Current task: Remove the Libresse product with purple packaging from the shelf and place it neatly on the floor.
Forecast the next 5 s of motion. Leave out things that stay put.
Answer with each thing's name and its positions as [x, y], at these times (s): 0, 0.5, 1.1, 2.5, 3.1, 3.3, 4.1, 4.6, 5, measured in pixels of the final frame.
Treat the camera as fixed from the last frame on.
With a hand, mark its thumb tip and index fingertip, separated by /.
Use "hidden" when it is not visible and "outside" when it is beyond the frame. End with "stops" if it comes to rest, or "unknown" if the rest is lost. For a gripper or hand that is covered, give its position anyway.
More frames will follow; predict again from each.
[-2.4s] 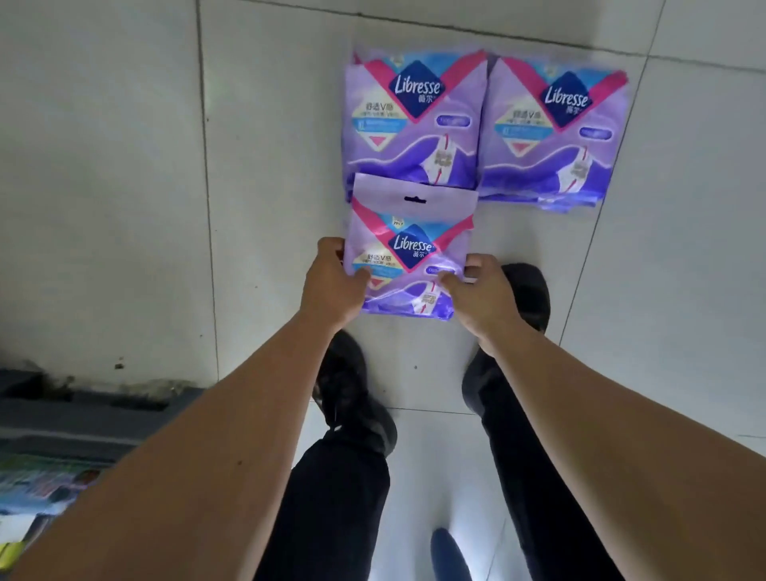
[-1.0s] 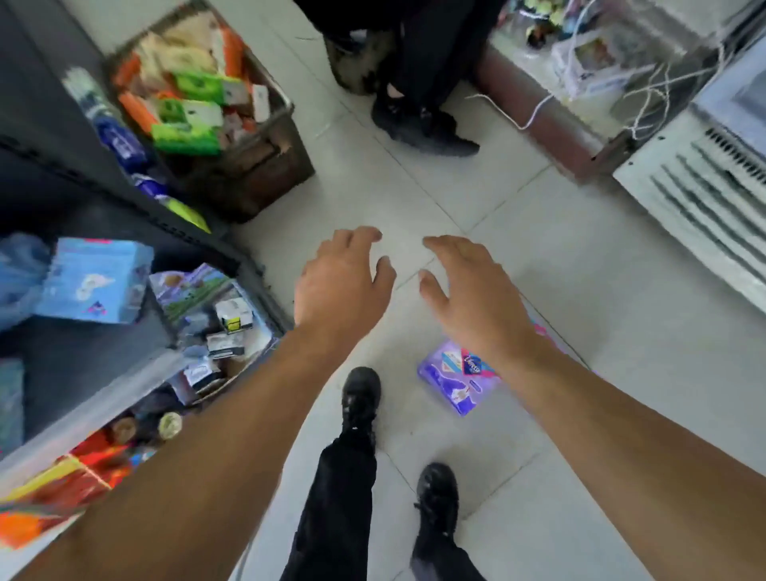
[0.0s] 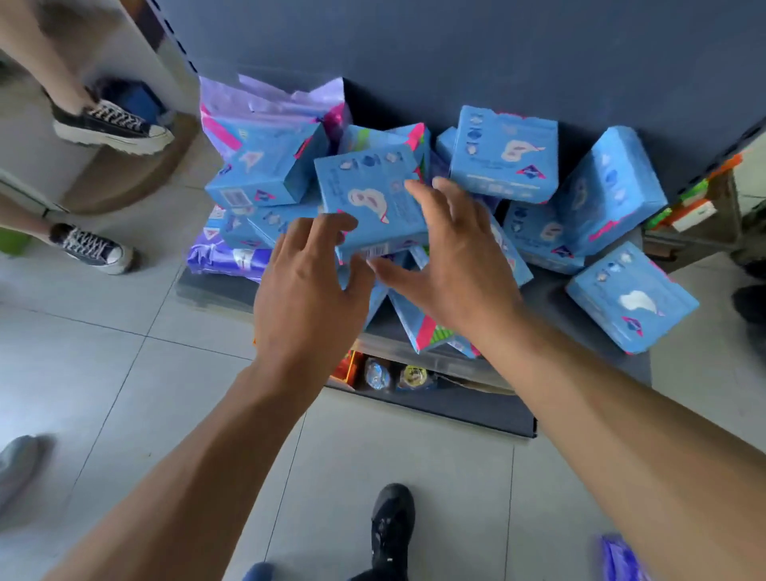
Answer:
blue Libresse box: [371, 201] [440, 182] outside outside outside stops
blue Libresse box: hidden [455, 262] [455, 262] [455, 262] [455, 262] [455, 262] [455, 262] [455, 262] [475, 268]
left hand: [356, 255]/[349, 222] [395, 245]/[358, 173] outside outside outside outside outside [442, 329]/[428, 292] [430, 333]/[415, 299]
right hand: [370, 257]/[410, 185] [461, 232]/[454, 197] outside outside outside outside outside [500, 285]/[538, 253] [499, 255]/[503, 256]

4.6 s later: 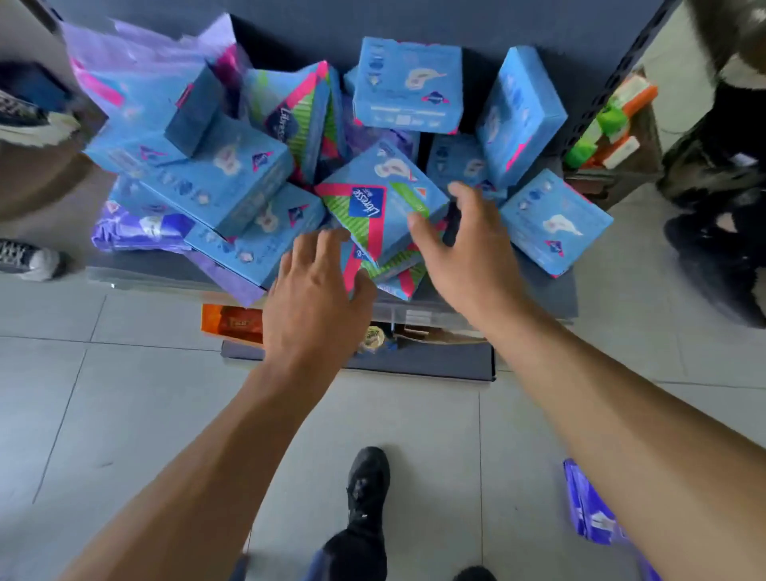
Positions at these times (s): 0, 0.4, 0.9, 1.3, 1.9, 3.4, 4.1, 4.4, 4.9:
blue Libresse box: [381, 200] [392, 205] [635, 312] outside outside outside hidden hidden hidden
left hand: [359, 267]/[343, 232] [352, 275]/[335, 244] [586, 340]/[547, 292] outside outside outside outside outside [539, 371]/[524, 325]
right hand: [411, 213]/[449, 179] [413, 189]/[419, 191] [615, 373]/[624, 335] outside outside outside outside outside [601, 404]/[607, 362]

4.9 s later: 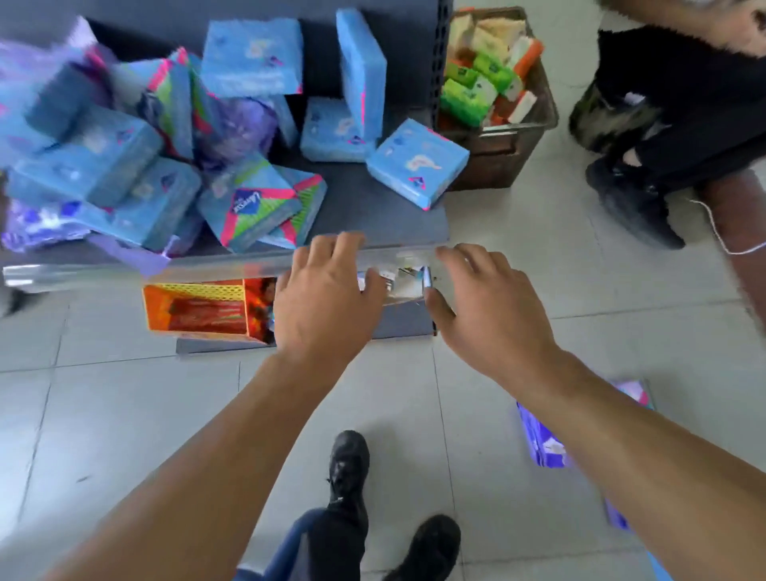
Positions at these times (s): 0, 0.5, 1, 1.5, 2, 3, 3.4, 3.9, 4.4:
blue Libresse box: [248, 201] [250, 201] [305, 247] [496, 297] [686, 474] outside outside outside outside
left hand: [368, 268]/[357, 235] [208, 263]/[200, 241] [220, 208]/[231, 220] [473, 312]/[454, 295] [683, 463]/[683, 421] [694, 569]/[709, 559] [666, 557]/[700, 564] [698, 579]/[732, 580] outside
right hand: [431, 290]/[441, 259] [186, 236]/[244, 175] [288, 292]/[288, 225] [525, 325]/[551, 303] [730, 505]/[747, 489] outside outside outside outside

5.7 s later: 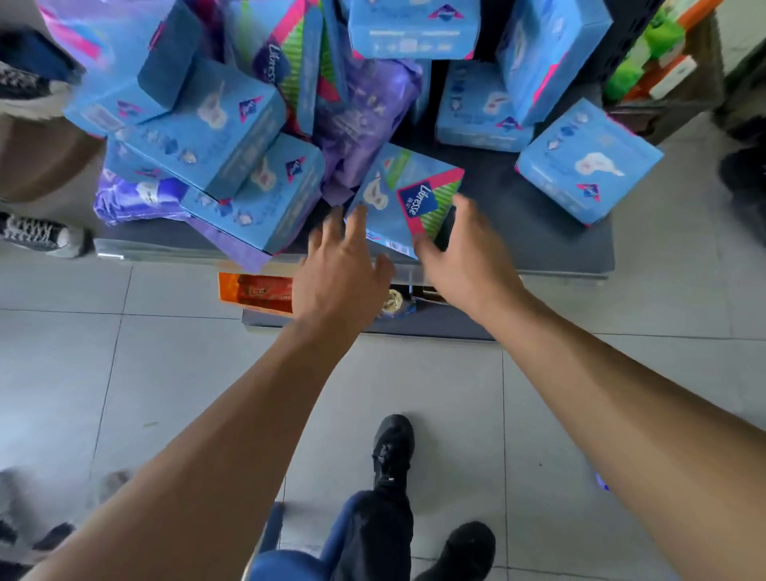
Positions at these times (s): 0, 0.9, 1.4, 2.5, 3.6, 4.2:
blue Libresse box: [407, 200] [611, 351] outside outside outside outside
left hand: [380, 253]/[357, 202] [586, 332]/[577, 309] outside outside outside outside
right hand: [417, 234]/[438, 207] [680, 362]/[708, 328] outside outside outside outside

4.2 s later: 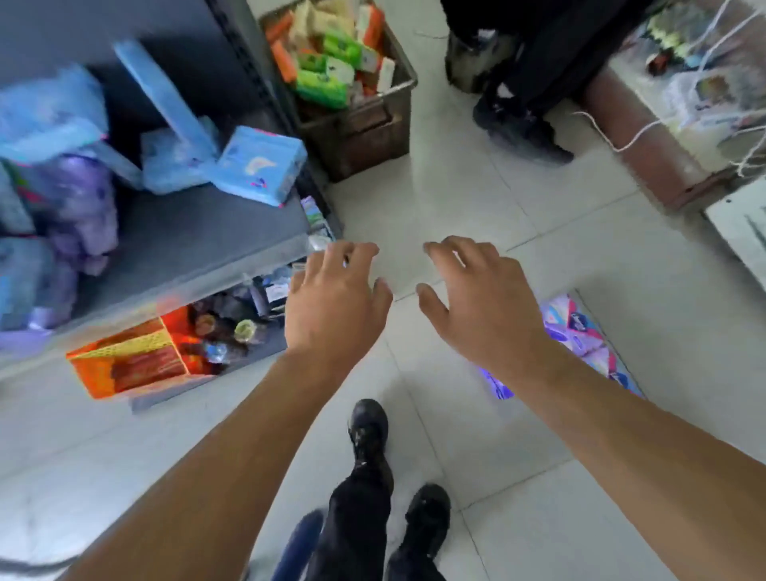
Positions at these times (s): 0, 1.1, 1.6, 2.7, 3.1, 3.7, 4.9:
blue Libresse box: [259, 165] [260, 167] [343, 238] [660, 470] [610, 456] [602, 445] hidden
left hand: [377, 281]/[368, 253] [216, 198]/[212, 178] [317, 224]/[316, 208] [630, 444]/[632, 426] [581, 438]/[584, 430] [582, 441]/[583, 435] [496, 303]/[489, 269]
right hand: [425, 287]/[432, 254] [258, 209]/[262, 143] [362, 197]/[334, 237] [661, 493]/[674, 503] [609, 470]/[616, 477] [603, 459]/[601, 467] [546, 324]/[550, 301]

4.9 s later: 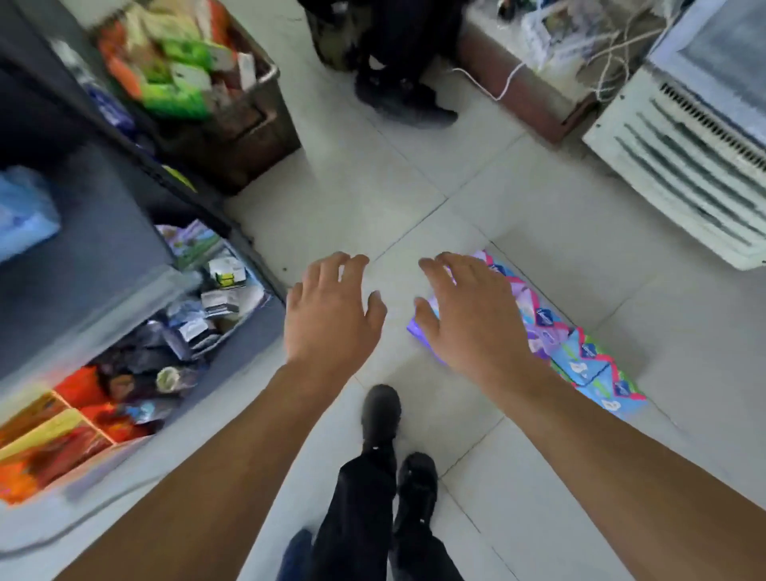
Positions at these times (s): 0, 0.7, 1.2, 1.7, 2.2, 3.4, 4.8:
blue Libresse box: outside outside outside [156, 276] [523, 421] [556, 384] [619, 361]
left hand: [372, 291]/[360, 258] outside outside [133, 289]/[123, 270] [493, 402]/[483, 374] [535, 377]/[533, 371] [577, 338]/[568, 309]
right hand: [423, 300]/[427, 273] outside outside [226, 277]/[225, 252] [538, 449]/[554, 427] [563, 402]/[570, 404] [617, 365]/[618, 351]

